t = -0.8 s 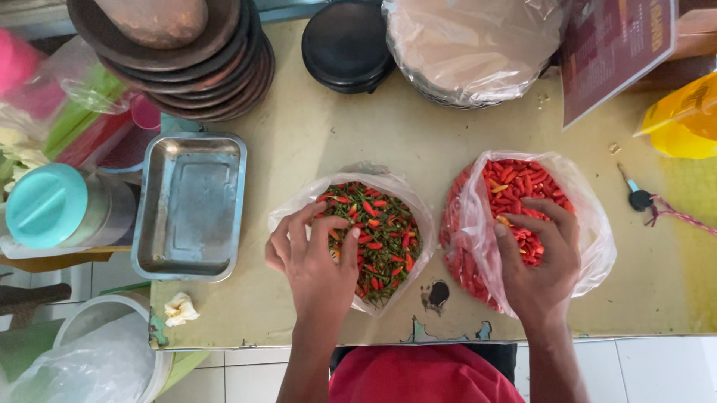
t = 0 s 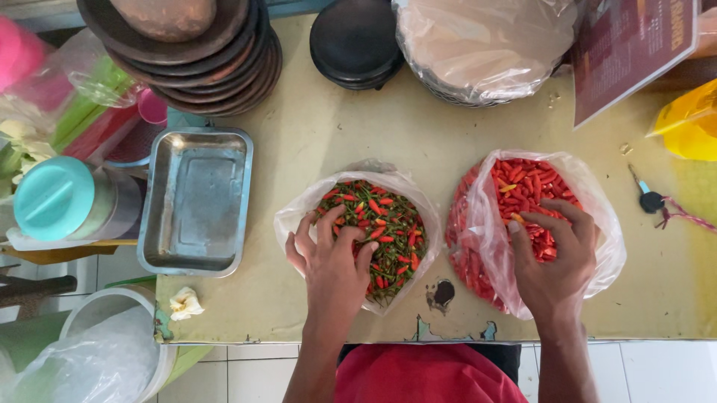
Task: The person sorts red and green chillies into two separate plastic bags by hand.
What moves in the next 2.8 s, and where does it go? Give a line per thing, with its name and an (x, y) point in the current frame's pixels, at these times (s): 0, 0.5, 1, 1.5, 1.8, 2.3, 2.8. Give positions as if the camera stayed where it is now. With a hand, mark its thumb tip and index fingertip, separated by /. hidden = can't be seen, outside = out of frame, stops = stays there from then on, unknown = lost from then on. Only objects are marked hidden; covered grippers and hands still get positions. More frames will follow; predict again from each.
small red chilli: hidden hidden (375, 225) (377, 224) (426, 244) (430, 252) (448, 257)
left hand: (374, 246)/(363, 240) (370, 238)/(364, 233) (373, 239)/(365, 235) (374, 236)/(367, 230) (411, 252)/(413, 241) (421, 254)/(416, 247) (381, 242)/(376, 235)
right hand: (515, 227)/(526, 221) (510, 228)/(525, 211) (509, 228)/(524, 212) (503, 230)/(519, 220) (434, 259)/(445, 236) (430, 260)/(434, 244) (448, 267)/(444, 255)

